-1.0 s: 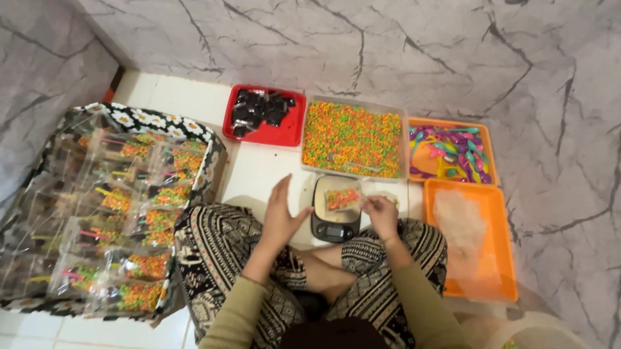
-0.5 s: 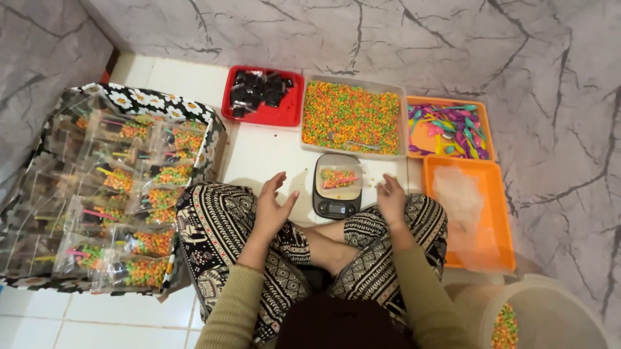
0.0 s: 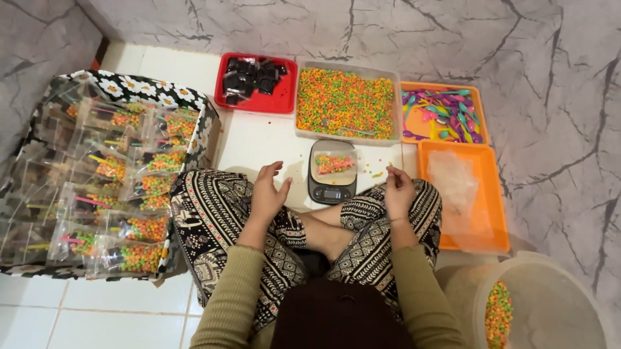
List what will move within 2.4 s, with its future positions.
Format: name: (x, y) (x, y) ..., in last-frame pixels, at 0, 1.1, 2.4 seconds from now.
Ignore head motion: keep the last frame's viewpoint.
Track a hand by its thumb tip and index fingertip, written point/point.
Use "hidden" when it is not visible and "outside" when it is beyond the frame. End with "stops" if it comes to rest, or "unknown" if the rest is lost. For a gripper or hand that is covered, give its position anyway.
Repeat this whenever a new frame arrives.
small clear bag of colorful cereal: (334, 164) (332, 152) (261, 86)
left hand: (291, 179)/(282, 163) (322, 188)/(310, 152) (288, 110)/(259, 83)
right hand: (392, 175)/(388, 169) (350, 154)/(352, 153) (287, 69)/(286, 69)

